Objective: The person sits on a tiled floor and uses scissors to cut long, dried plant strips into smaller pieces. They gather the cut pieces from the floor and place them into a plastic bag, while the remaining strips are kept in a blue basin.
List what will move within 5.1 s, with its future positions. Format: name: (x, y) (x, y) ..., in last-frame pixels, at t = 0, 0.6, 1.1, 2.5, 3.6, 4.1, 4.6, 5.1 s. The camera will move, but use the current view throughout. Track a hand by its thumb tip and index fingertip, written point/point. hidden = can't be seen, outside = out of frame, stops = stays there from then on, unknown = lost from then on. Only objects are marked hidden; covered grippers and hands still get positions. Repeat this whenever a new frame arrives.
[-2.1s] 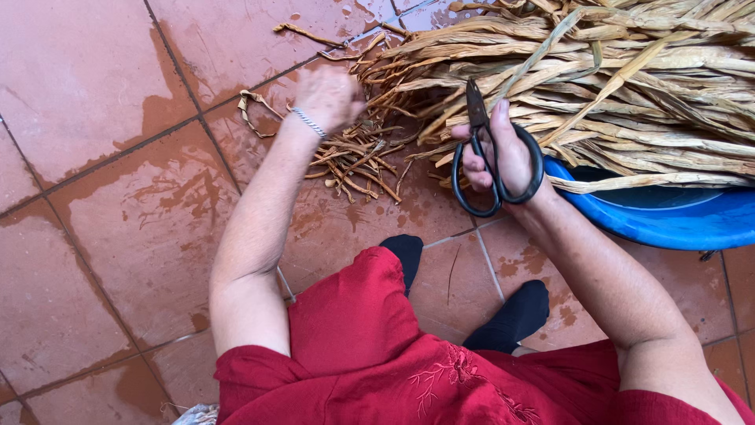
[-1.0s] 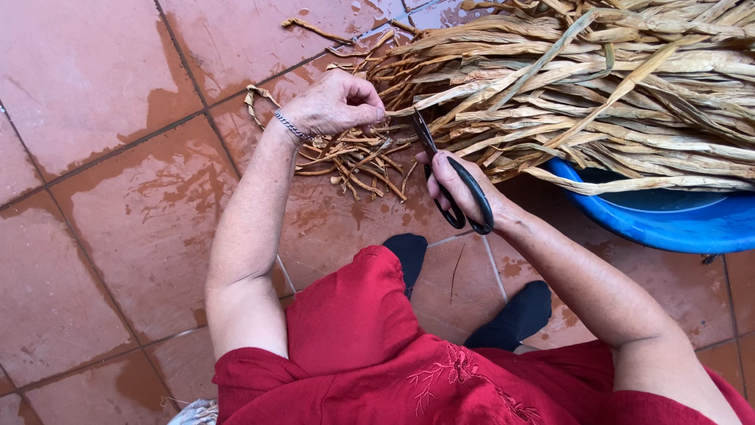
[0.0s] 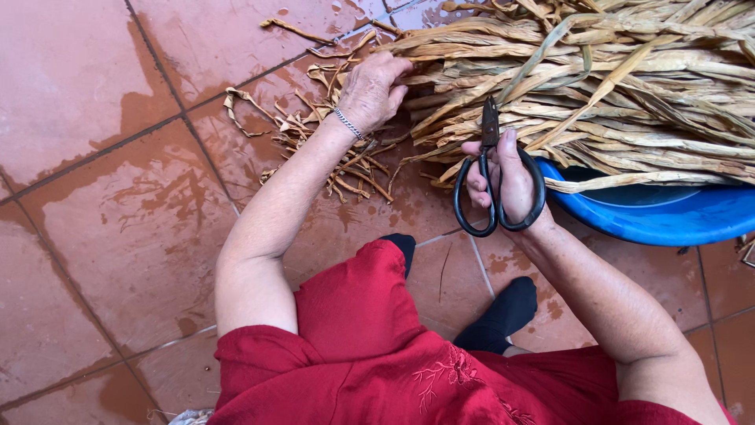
black scissors: (492, 159) (448, 171) (419, 157) (463, 143) (470, 137) (461, 143) (439, 144) (423, 142)
left hand: (403, 92)/(408, 70) (367, 107)/(372, 109) (371, 124)/(370, 131) (405, 71)/(400, 76) (356, 96)/(357, 87) (398, 85)/(396, 80) (361, 100)/(361, 106) (363, 108)/(363, 119)
right hand: (517, 131)/(465, 150) (451, 159)/(425, 163) (416, 141)/(399, 156) (471, 127)/(440, 134) (488, 104)/(445, 129) (466, 125)/(437, 137) (439, 132)/(420, 143) (416, 133)/(402, 148)

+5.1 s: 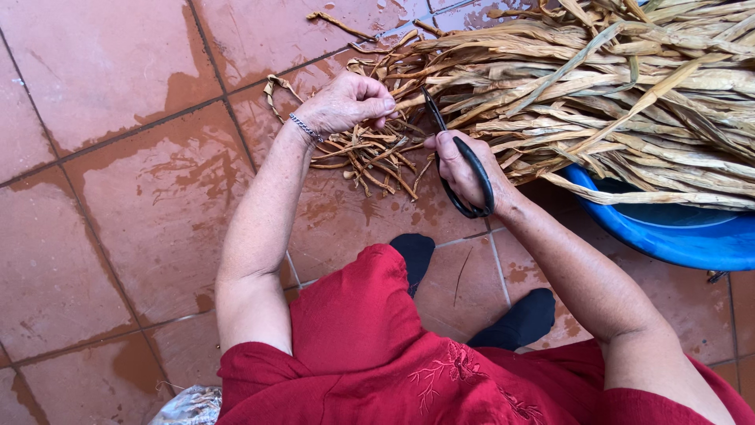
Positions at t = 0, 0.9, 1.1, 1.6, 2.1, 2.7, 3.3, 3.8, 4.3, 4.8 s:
black scissors: (448, 144) (499, 149) (478, 145) (450, 156) (446, 150) (480, 158) (478, 146) (520, 116) (517, 176) (520, 144)
left hand: (391, 105)/(390, 116) (431, 67)/(428, 63) (420, 42)/(418, 34) (401, 106)/(400, 113) (400, 123)/(402, 121) (444, 93)/(438, 60) (418, 40)/(422, 29) (455, 51)/(436, 72) (448, 57)/(451, 58) (475, 60)/(479, 44)
right hand: (443, 134)/(427, 148) (505, 129)/(474, 141) (478, 137)/(457, 139) (446, 144)/(428, 152) (439, 137)/(425, 150) (485, 135)/(456, 151) (479, 133)/(454, 140) (553, 81)/(487, 103) (543, 147)/(490, 161) (556, 115)/(491, 128)

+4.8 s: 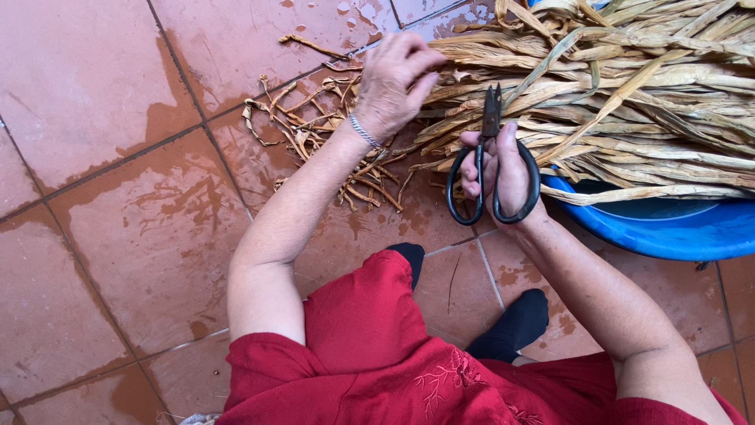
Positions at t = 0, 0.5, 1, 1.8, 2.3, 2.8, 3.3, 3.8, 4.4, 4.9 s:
black scissors: (490, 151) (484, 162) (483, 146) (485, 139) (499, 144) (458, 159) (460, 151) (485, 153) (448, 167) (435, 167)
left hand: (438, 75)/(441, 60) (450, 83)/(445, 82) (436, 109)/(435, 102) (356, 134)/(339, 128) (423, 76)/(424, 73) (401, 91)/(397, 96) (390, 114)/(388, 117) (406, 112)/(407, 92) (379, 103)/(377, 104) (383, 130)/(379, 132)
right hand: (518, 122)/(461, 138) (499, 145)/(460, 148) (509, 117)/(455, 134) (517, 106)/(455, 125) (529, 116)/(467, 129) (466, 138)/(431, 152) (464, 128)/(432, 149) (504, 122)/(456, 144) (453, 143)/(424, 161) (434, 145)/(408, 166)

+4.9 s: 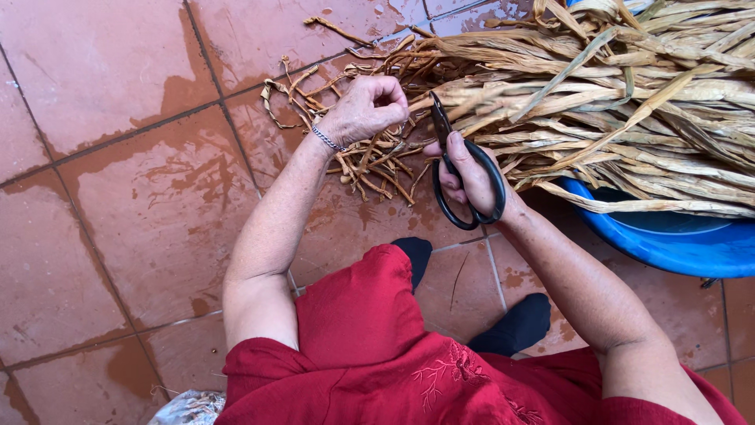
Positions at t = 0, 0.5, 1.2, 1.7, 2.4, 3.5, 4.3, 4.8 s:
black scissors: (454, 156) (511, 163) (474, 173) (447, 169) (538, 163) (488, 154) (441, 187) (438, 186)
left hand: (403, 114)/(399, 115) (416, 90)/(420, 89) (420, 95)/(418, 98) (413, 123)/(410, 129) (431, 96)/(440, 75) (409, 120)/(408, 114) (408, 139)/(407, 150) (406, 139)/(407, 149)
right hand: (457, 132)/(426, 154) (534, 127)/(479, 152) (482, 159)/(448, 165) (444, 156)/(428, 168) (567, 132)/(509, 150) (504, 126)/(457, 143) (436, 174)/(423, 183) (432, 176)/(419, 180)

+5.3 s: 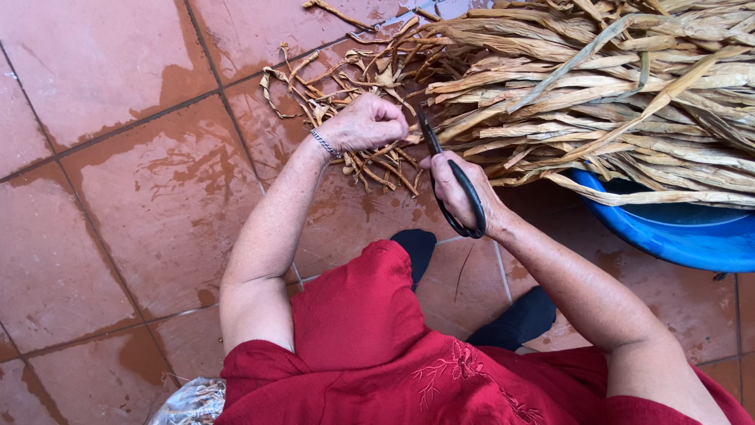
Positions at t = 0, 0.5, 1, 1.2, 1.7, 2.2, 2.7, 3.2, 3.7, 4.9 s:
black scissors: (444, 168) (577, 142) (683, 72) (630, 129) (637, 163) (648, 147) (604, 163) (611, 156) (690, 73) (573, 110)
bundle of long dried plant strips: (623, 102) (623, 102) (725, 107) (727, 110) outside stops
dried strip with a thin curved brown tip: hidden hidden hidden hidden outside outside outside (589, 8) (547, 25) (460, 55)
left hand: (402, 132)/(399, 140) (458, 77)/(457, 44) (484, 129)/(490, 111) (478, 190)/(506, 170) (493, 64)/(510, 48) (485, 132)/(484, 121) (535, 7)/outside (511, 66)/(527, 36) (478, 59)/(487, 38) (447, 70)/(458, 59)
right hand: (436, 159)/(424, 170) (534, 145)/(541, 117) (637, 95)/(676, 27) (612, 149)/(621, 90) (623, 175)/(618, 127) (612, 165)/(641, 103) (591, 171)/(588, 123) (591, 168)/(592, 118) (642, 94)/(662, 46) (541, 125)/(538, 67)

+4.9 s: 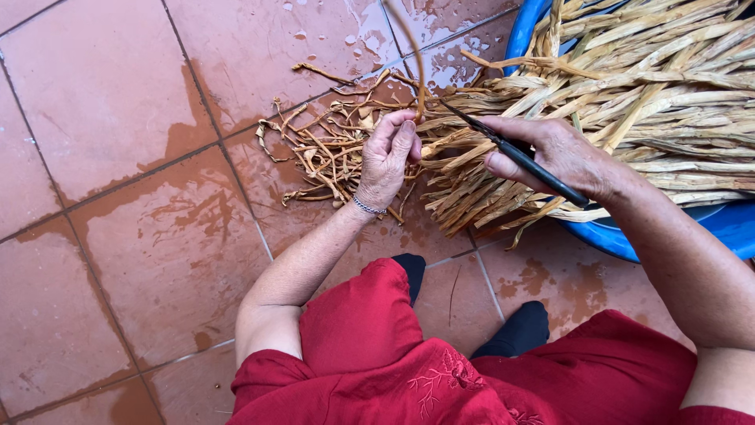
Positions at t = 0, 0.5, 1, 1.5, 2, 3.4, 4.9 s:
black scissors: (512, 151) (494, 151) (538, 145) (550, 147) (534, 150) (445, 227) (496, 232)
dried strip with a thin curved brown tip: (420, 116) (428, 132) (416, 137) hidden hidden hidden hidden
dried strip with an orange tip: (590, 74) (590, 74) (590, 74) (618, 60) (622, 61) hidden hidden
left hand: (410, 128)/(419, 119) (419, 137)/(426, 130) (387, 148)/(375, 116) (472, 73)/(477, 59) (486, 112)/(484, 103) (354, 194)/(366, 192) (426, 203)/(425, 187)
right hand: (487, 164)/(481, 120) (469, 164)/(469, 124) (511, 128)/(516, 146) (546, 121)/(517, 142) (533, 112)/(503, 143) (432, 219)/(421, 223) (475, 245)/(473, 206)

